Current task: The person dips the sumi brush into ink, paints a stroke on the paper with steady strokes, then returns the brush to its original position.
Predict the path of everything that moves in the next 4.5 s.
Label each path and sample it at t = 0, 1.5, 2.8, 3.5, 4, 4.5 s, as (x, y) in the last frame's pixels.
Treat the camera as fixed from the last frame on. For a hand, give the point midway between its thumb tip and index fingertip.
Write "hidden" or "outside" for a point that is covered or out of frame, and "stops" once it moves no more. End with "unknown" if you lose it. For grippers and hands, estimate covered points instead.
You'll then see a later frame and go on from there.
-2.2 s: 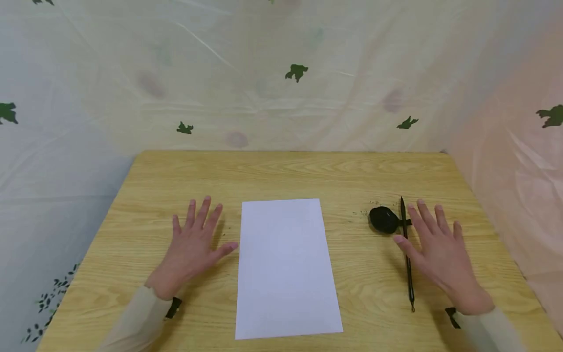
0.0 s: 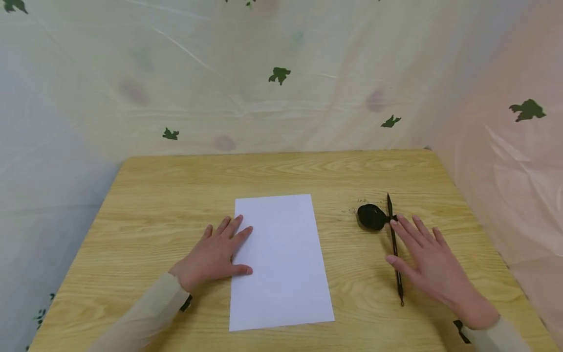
dark sumi brush with hanging loop: (395, 247) (395, 248) (396, 246) (402, 240) (402, 235) (412, 222)
right hand: (390, 239) (392, 246) (398, 245) (403, 237) (403, 227) (398, 212)

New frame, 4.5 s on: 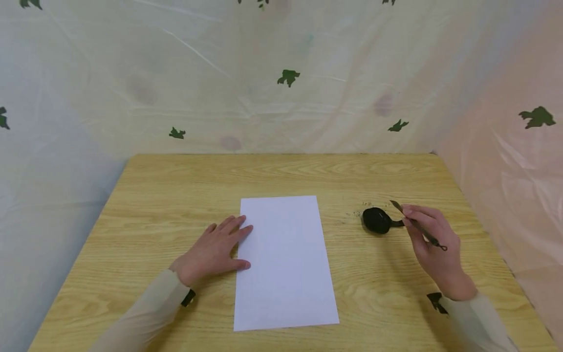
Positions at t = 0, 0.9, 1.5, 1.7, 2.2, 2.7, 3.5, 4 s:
dark sumi brush with hanging loop: (419, 226) (423, 197) (415, 188) (415, 189) (413, 191) (414, 190) (436, 192) (436, 193)
right hand: (405, 216) (405, 202) (400, 195) (400, 194) (400, 194) (403, 193) (419, 196) (421, 195)

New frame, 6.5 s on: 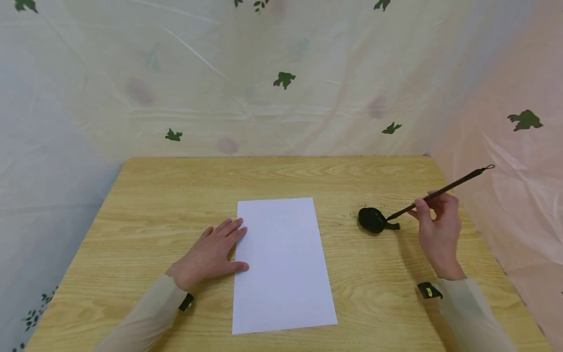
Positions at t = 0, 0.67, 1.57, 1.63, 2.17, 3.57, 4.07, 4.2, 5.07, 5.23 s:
dark sumi brush with hanging loop: (436, 194) (434, 193) (433, 193) (435, 193) (441, 195) (412, 195) (388, 197) (378, 197) (322, 201) (313, 203)
right hand: (424, 196) (421, 197) (423, 196) (423, 196) (425, 197) (385, 198) (363, 201) (356, 202) (306, 209) (298, 212)

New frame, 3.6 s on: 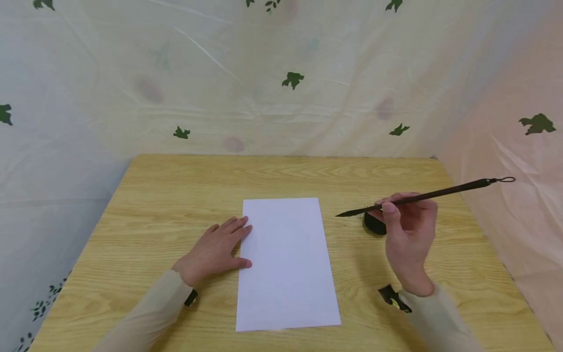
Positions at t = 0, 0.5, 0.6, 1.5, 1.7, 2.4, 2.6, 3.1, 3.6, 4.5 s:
dark sumi brush with hanging loop: (421, 198) (396, 198) (387, 198) (330, 201) (320, 203) (287, 209) (280, 210) (267, 213) (262, 216) (261, 219)
right hand: (393, 199) (370, 202) (364, 202) (314, 209) (305, 211) (276, 217) (271, 218) (261, 223) (257, 225) (257, 226)

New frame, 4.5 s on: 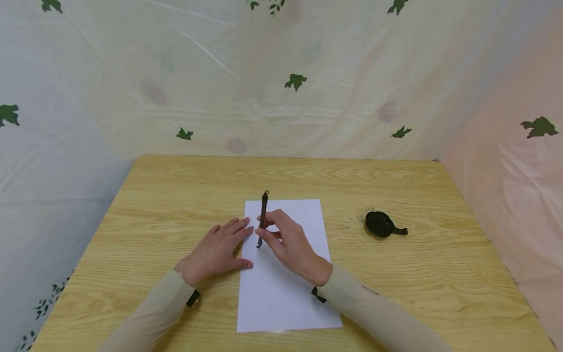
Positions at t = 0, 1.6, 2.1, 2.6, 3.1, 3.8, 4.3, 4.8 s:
dark sumi brush with hanging loop: (263, 219) (273, 217) (276, 217) (279, 217) (282, 217) (287, 215) (291, 215) (295, 215)
right hand: (259, 227) (269, 225) (271, 225) (274, 225) (278, 224) (282, 223) (286, 223) (289, 223)

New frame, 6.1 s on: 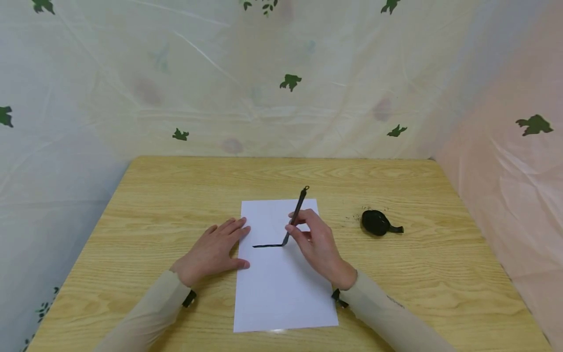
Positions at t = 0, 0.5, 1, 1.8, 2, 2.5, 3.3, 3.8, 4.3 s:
dark sumi brush with hanging loop: (295, 216) (297, 215) (299, 216) (301, 216) (302, 216) (306, 216) (311, 215) (315, 215) (318, 215)
right hand: (288, 224) (290, 224) (292, 224) (296, 223) (296, 223) (299, 224) (304, 225) (307, 223) (310, 223)

